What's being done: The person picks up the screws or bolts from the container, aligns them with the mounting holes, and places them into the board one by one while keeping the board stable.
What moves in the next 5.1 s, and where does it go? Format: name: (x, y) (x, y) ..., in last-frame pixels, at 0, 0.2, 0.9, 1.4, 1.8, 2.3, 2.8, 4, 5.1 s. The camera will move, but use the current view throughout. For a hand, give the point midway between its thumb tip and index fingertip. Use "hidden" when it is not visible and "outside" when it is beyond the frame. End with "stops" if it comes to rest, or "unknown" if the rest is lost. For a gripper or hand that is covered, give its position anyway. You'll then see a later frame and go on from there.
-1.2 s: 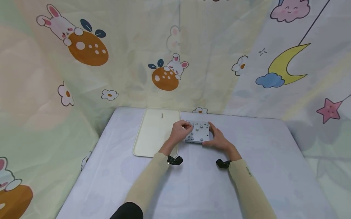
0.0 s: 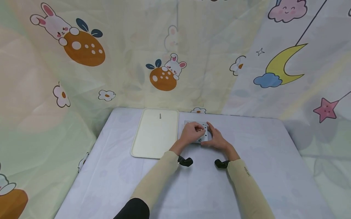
left hand: (206, 131) (207, 130) (210, 132) (210, 131) (209, 131) (202, 127) (182, 122) (161, 120) (162, 121)

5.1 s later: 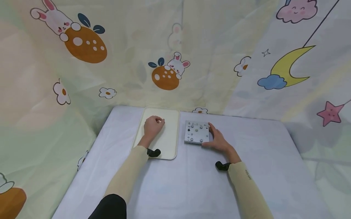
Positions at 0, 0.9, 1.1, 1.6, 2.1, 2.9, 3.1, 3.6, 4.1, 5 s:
small metal screw: (162, 120) (178, 120) (185, 120) (198, 121) (207, 122) hidden hidden hidden hidden hidden
left hand: (164, 121) (179, 121) (185, 121) (198, 122) (207, 123) (209, 127) (210, 127) (209, 125) (197, 124) (155, 142)

